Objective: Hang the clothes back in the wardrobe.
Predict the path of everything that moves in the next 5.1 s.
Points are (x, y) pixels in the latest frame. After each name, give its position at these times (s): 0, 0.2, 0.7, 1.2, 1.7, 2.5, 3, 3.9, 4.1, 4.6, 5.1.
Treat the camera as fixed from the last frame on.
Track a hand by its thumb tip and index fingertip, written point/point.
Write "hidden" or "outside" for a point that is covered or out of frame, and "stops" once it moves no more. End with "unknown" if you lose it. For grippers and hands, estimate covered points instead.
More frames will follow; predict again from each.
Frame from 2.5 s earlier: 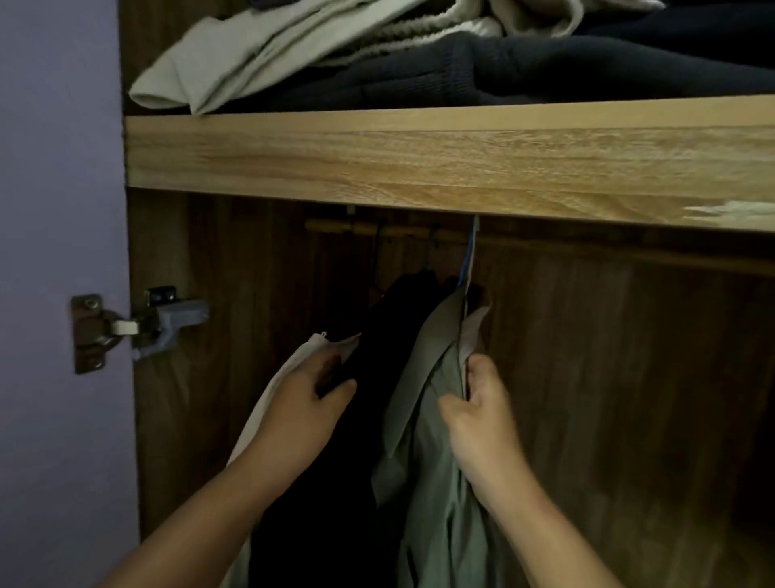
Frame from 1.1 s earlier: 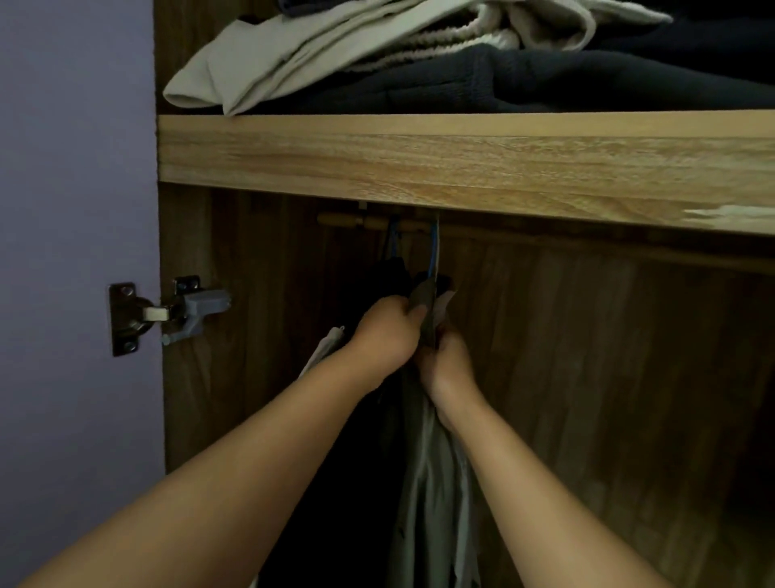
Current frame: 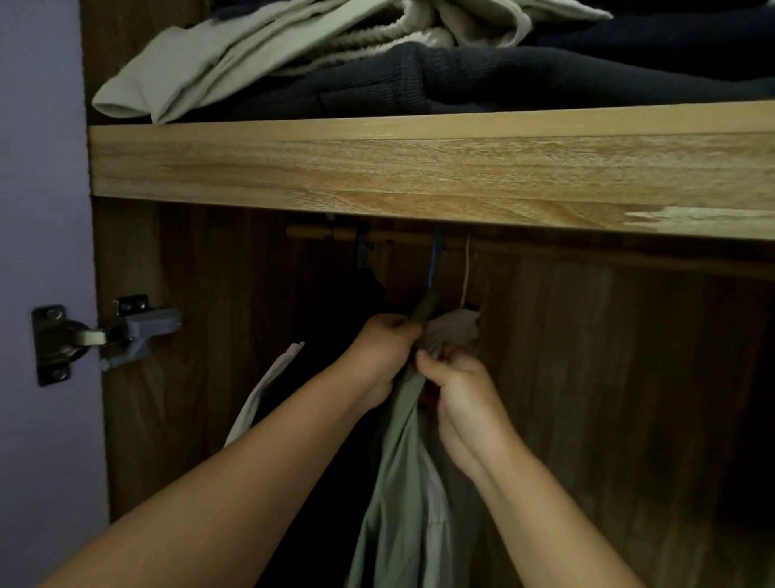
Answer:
sage green shirt on blue hanger: (394, 479) (381, 464) (389, 450) (382, 453) (362, 482) (311, 500) hidden hidden hidden hidden hidden
light grey shirt on pale hanger: (446, 497) (452, 482) (482, 479) (471, 487) (414, 523) (361, 568) hidden hidden hidden hidden hidden
left hand: (419, 331)/(433, 337) (406, 312)/(422, 307) (393, 309)/(410, 307) (389, 325)/(401, 330) (389, 389)/(386, 368) outside unknown
right hand: (409, 350)/(406, 329) (422, 343)/(418, 332) (469, 381)/(465, 345) (446, 370)/(437, 354) (399, 380)/(407, 359) outside unknown

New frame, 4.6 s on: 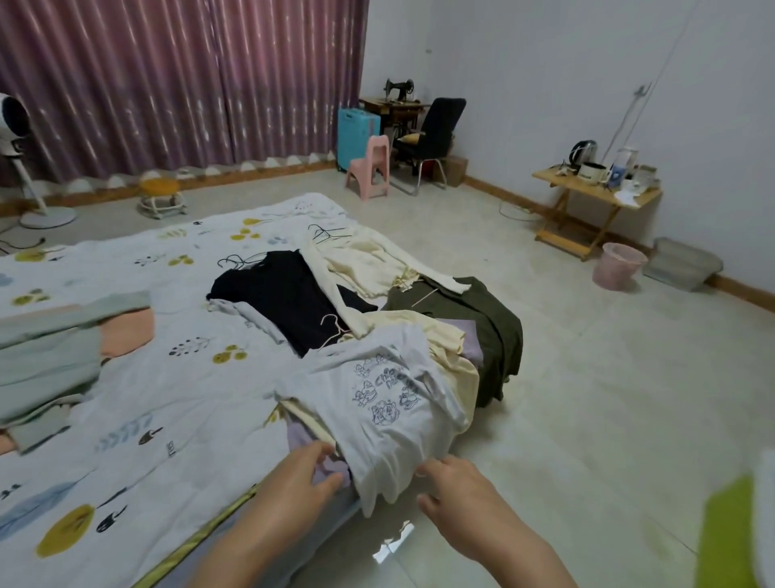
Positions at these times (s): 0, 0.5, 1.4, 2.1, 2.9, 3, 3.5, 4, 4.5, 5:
dark green corduroy jacket on pink hanger: (478, 321) (478, 321) (478, 321) (451, 345) (454, 336) (456, 332) (492, 337) (587, 366) (702, 376) outside
left hand: (339, 467)/(337, 442) (427, 329)/(420, 319) (407, 272)/(401, 270) (400, 293)/(391, 292) (434, 259)/(430, 266) (440, 256)/(438, 261) (499, 248)/(498, 249) (601, 235)/(593, 237) (731, 193)/(731, 192) outside
right hand: (414, 485)/(412, 461) (475, 344)/(470, 337) (435, 270)/(432, 262) (419, 298)/(414, 291) (463, 259)/(460, 242) (471, 251)/(468, 235) (548, 233)/(550, 242) (692, 229)/(688, 239) outside outside

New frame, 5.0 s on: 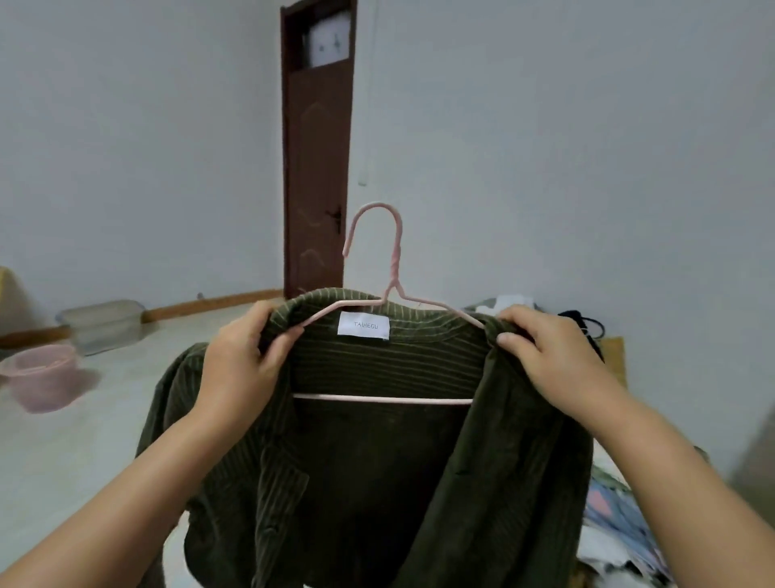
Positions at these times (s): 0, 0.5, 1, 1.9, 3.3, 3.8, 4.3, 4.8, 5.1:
dark green corduroy jacket on pink hanger: (375, 467) outside hidden hidden outside outside outside outside outside
left hand: (294, 327)/(289, 322) (685, 432)/(670, 391) unknown
right hand: (492, 332)/(481, 332) outside unknown

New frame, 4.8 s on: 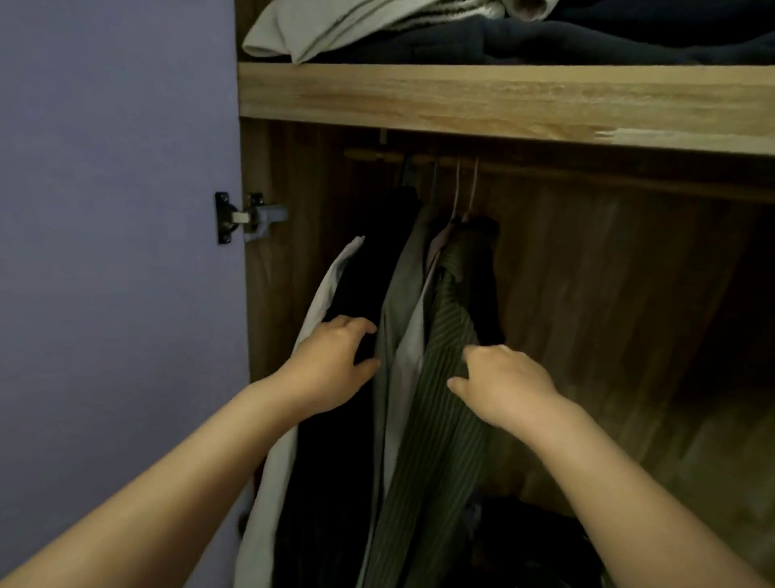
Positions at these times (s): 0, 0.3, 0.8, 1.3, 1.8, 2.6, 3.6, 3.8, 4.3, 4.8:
left hand: (382, 354)/(378, 315) (270, 470)/(264, 418) outside unknown
right hand: (443, 371)/(456, 361) (343, 462)/(344, 422) outside unknown

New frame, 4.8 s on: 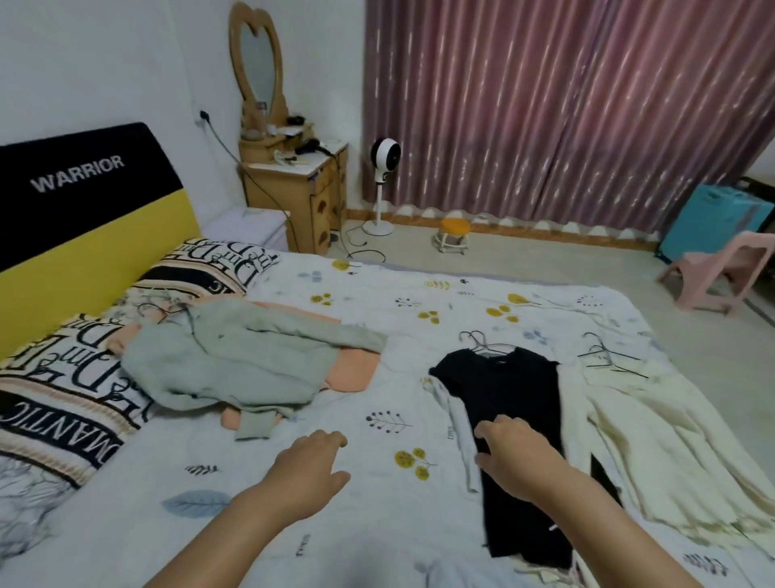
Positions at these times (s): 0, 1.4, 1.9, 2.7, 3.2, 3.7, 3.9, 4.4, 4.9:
mint zip-up top on black hanger: (230, 358) (230, 358) (249, 360) (218, 322) (117, 332) (111, 388) (155, 421) (233, 476) outside
peach shirt on light blue hanger: (349, 369) (349, 369) (367, 371) (337, 364) (181, 386) (164, 408) (186, 412) (285, 387) (338, 370)
left hand: (354, 460)/(351, 428) (102, 351)/(105, 343) (134, 326)/(132, 326) (124, 273)/(125, 257) outside/(26, 214) outside outside outside outside
right hand: (472, 447)/(476, 428) (137, 348)/(156, 343) (134, 355)/(151, 343) (122, 289)/(121, 287) outside outside outside outside unknown

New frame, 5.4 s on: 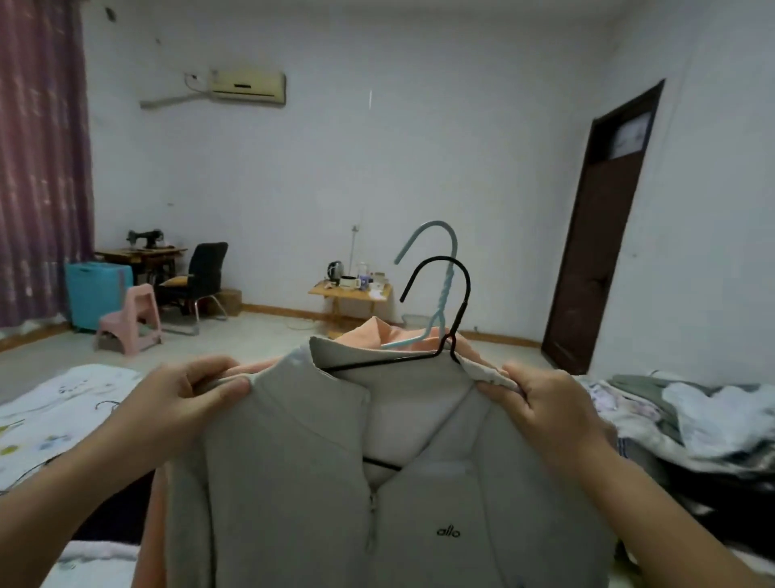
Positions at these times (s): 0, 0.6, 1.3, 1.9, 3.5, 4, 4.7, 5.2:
mint zip-up top on black hanger: (375, 485) (687, 546) outside outside hidden hidden hidden outside
peach shirt on light blue hanger: (153, 533) outside outside hidden hidden hidden hidden hidden
left hand: (262, 394)/(275, 368) (697, 369)/(678, 376) outside unknown
right hand: (485, 385)/(508, 403) (740, 470)/outside outside unknown

